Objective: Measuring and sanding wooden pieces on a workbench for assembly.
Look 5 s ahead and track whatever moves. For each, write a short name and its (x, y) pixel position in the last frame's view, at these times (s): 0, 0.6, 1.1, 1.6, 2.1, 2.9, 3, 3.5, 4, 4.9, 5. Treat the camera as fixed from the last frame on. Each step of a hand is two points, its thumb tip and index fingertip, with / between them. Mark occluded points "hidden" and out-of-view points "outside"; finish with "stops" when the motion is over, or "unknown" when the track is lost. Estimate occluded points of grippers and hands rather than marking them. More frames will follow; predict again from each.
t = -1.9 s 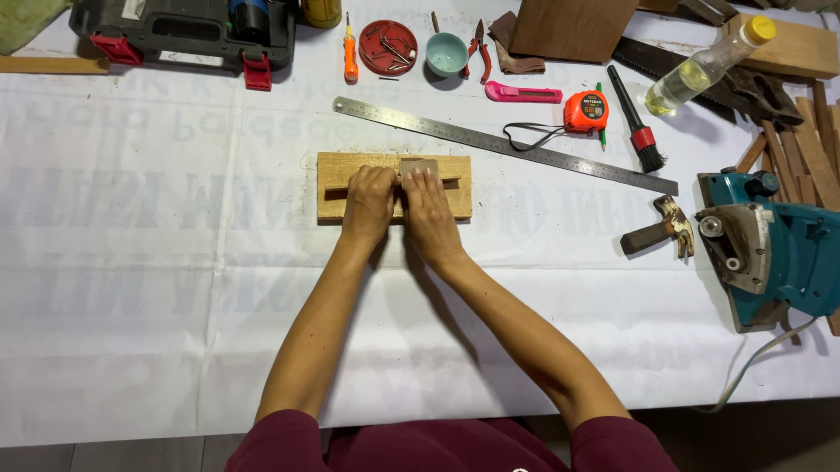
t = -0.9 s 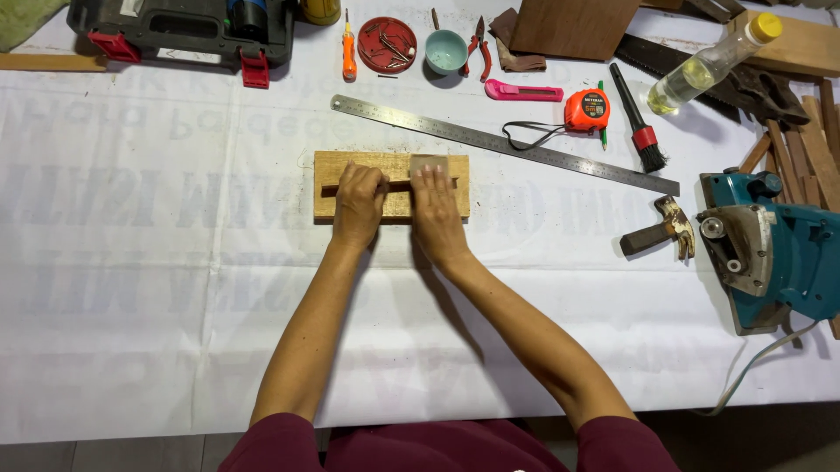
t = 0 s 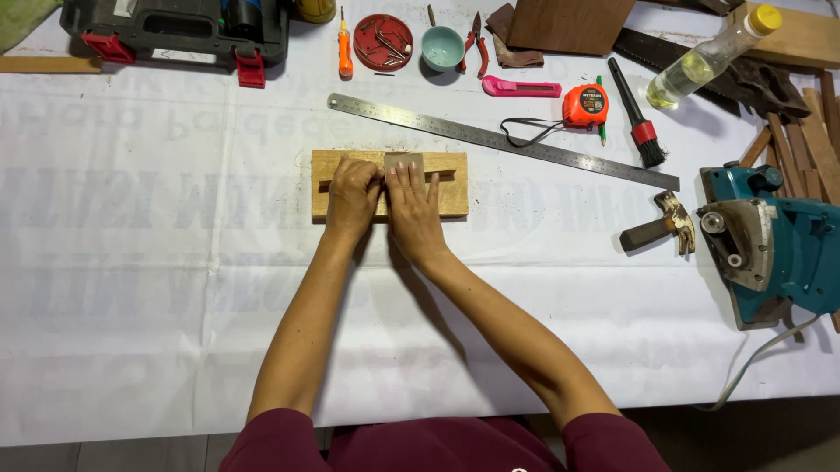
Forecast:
folded grey-brown sandpaper: (403, 165) (404, 177) (387, 165) (382, 163) (379, 158) (350, 157) (331, 155) (374, 159) (318, 168) (333, 168) (359, 168)
left hand: (381, 180)/(378, 179) (391, 174)/(387, 157) (364, 164)/(376, 153) (409, 181)/(384, 165) (391, 186)/(385, 161) (361, 180)/(357, 172) (346, 174)/(341, 166) (381, 185)/(378, 169) (332, 189)/(327, 176) (346, 193)/(344, 178) (371, 192)/(369, 183)
right hand: (412, 203)/(393, 168) (423, 218)/(405, 157) (424, 196)/(408, 148) (411, 200)/(401, 170) (402, 190)/(392, 166) (400, 186)/(392, 164) (404, 187)/(392, 165) (399, 187)/(393, 167) (407, 195)/(389, 175) (391, 191)/(373, 177) (386, 200)/(375, 183)

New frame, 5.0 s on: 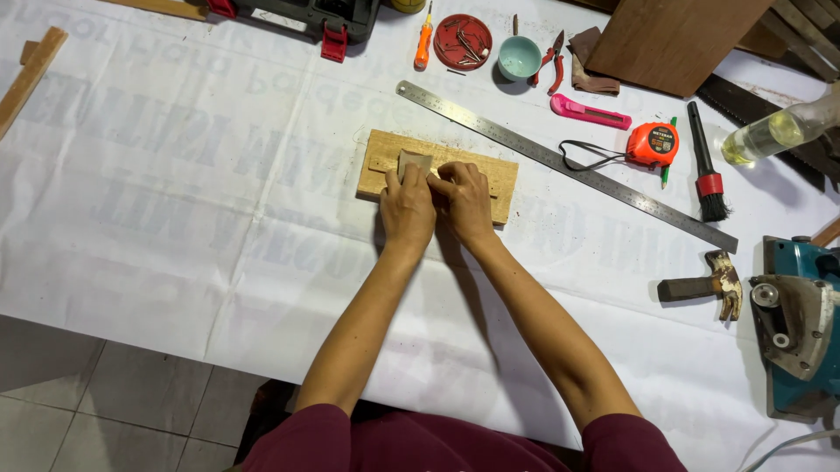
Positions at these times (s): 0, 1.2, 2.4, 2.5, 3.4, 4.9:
folded grey-brown sandpaper: (413, 164) (406, 162) (391, 158) (424, 165) (438, 163) (458, 175)
left hand: (420, 189)/(420, 180) (413, 186)/(408, 178) (399, 183)/(398, 175) (424, 189)/(422, 178) (456, 186)/(446, 180) (411, 183)/(419, 171)
right hand: (434, 199)/(426, 181) (438, 198)/(437, 175) (447, 183)/(445, 172) (445, 183)/(444, 173) (457, 182)/(464, 155) (446, 203)/(453, 176)

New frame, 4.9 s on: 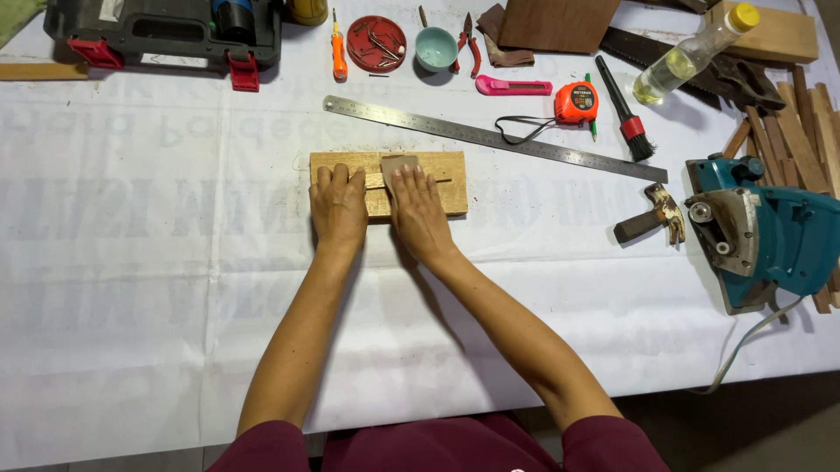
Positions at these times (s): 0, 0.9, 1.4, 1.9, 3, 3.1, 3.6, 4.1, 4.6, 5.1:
folded grey-brown sandpaper: (400, 168) (433, 166) (402, 170) (409, 170) (439, 165) (418, 164) (406, 167) (442, 164) (410, 166) (402, 166)
left hand: (354, 186)/(360, 172) (369, 190)/(369, 169) (374, 189)/(377, 172) (371, 188)/(378, 178) (380, 179)/(382, 182) (377, 181)/(385, 182) (383, 184)/(380, 183) stops
right hand: (395, 199)/(395, 170) (419, 200)/(423, 168) (397, 201)/(398, 169) (406, 202)/(402, 173) (428, 199)/(429, 167) (407, 196)/(413, 165) (409, 205)/(400, 171) (425, 199)/(428, 168) (404, 198)/(404, 166) (407, 205)/(395, 170)

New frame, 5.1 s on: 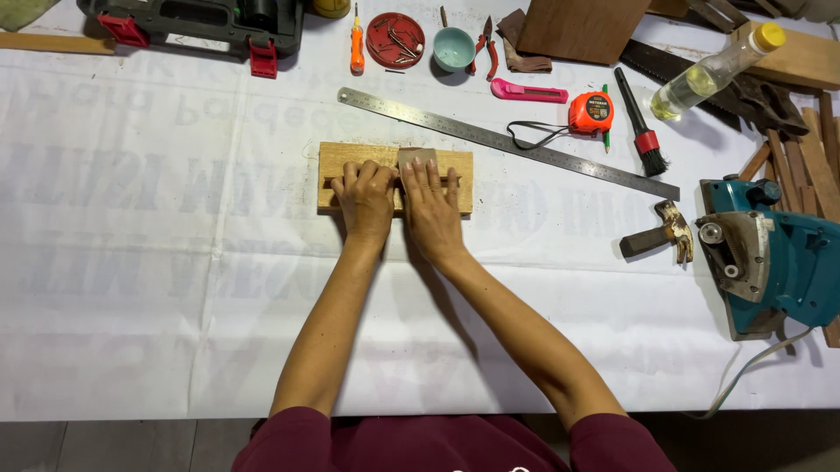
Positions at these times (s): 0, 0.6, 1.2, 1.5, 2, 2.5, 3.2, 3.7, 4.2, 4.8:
folded grey-brown sandpaper: (417, 161) (416, 160) (388, 153) (387, 147) (375, 154) (375, 152) (371, 161) (370, 161) (355, 160) (382, 162)
left hand: (395, 178)/(392, 177) (399, 173)/(393, 175) (370, 148)/(364, 145) (396, 167)/(383, 153) (402, 175)/(376, 151) (388, 180)/(372, 154) (386, 188)/(374, 169) (385, 184)/(375, 175) (356, 173)/(360, 171) (389, 182)/(387, 181)
right hand: (419, 200)/(410, 164) (412, 209)/(408, 160) (423, 183)/(423, 148) (412, 185)/(407, 159) (409, 183)/(397, 158) (409, 180)/(403, 157) (404, 181)/(397, 161) (406, 187)/(391, 169) stops

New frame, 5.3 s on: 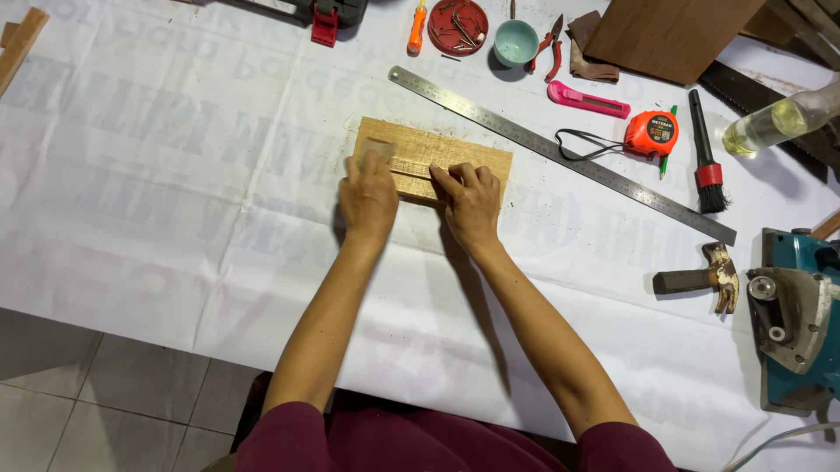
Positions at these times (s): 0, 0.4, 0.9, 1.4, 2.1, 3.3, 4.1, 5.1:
folded grey-brown sandpaper: (378, 152) (371, 150) (411, 158) (433, 161) (476, 169) (499, 180) (480, 178) (504, 180)
thin short wooden strip: (421, 170) (420, 169) (424, 171) (430, 174) (423, 181) (432, 188) (449, 191) (445, 188)
left hand: (386, 170)/(382, 171) (381, 171)/(377, 169) (420, 181)/(417, 176) (415, 174)/(414, 161) (413, 185)/(412, 166) (421, 194)/(434, 177) (447, 186)/(449, 189) (449, 186)/(444, 191)
right hand: (442, 188)/(432, 168) (443, 185)/(438, 166) (445, 187)/(437, 169) (420, 235)/(429, 167) (473, 214)/(459, 172) (489, 225)/(484, 180) (476, 223)/(470, 179) (492, 217)/(491, 179)

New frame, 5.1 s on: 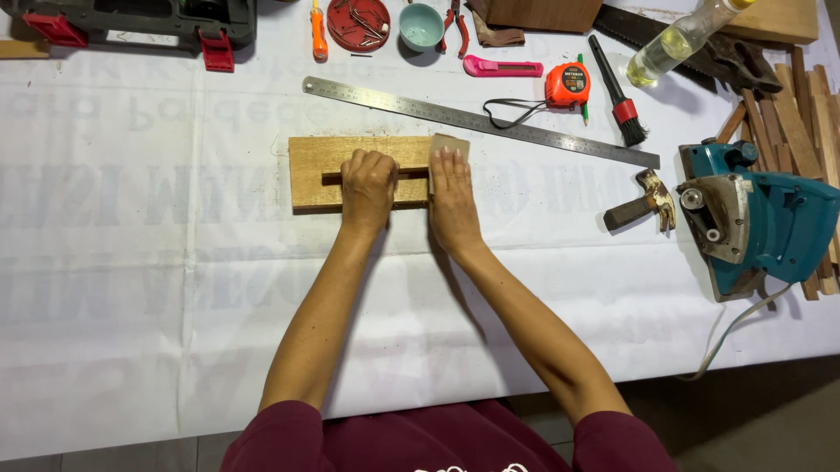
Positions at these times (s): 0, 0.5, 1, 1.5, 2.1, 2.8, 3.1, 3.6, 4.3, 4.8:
folded grey-brown sandpaper: (449, 151) (421, 153) (410, 153) (388, 152) (348, 127) (331, 133) (321, 139) (376, 144) (361, 139) (365, 138)
thin short wooden strip: (392, 168) (397, 170) (390, 170) (386, 150) (381, 144) (366, 148) stops
left hand: (396, 165)/(392, 171) (397, 170)/(393, 170) (394, 171)/(391, 153) (398, 151)/(379, 145) (361, 153)/(352, 135) (338, 156)/(328, 143) (335, 159)/(325, 144) (381, 167)/(379, 160) (370, 160)/(365, 153) (369, 160)/(375, 137)
right hand: (444, 189)/(436, 151) (426, 195)/(411, 156) (408, 195)/(402, 152) (423, 167)/(417, 135) (405, 164)/(401, 145) (400, 166)/(399, 147) (405, 170)/(394, 153) (400, 176)/(390, 153) (405, 170)/(389, 152) (409, 175)/(399, 150)

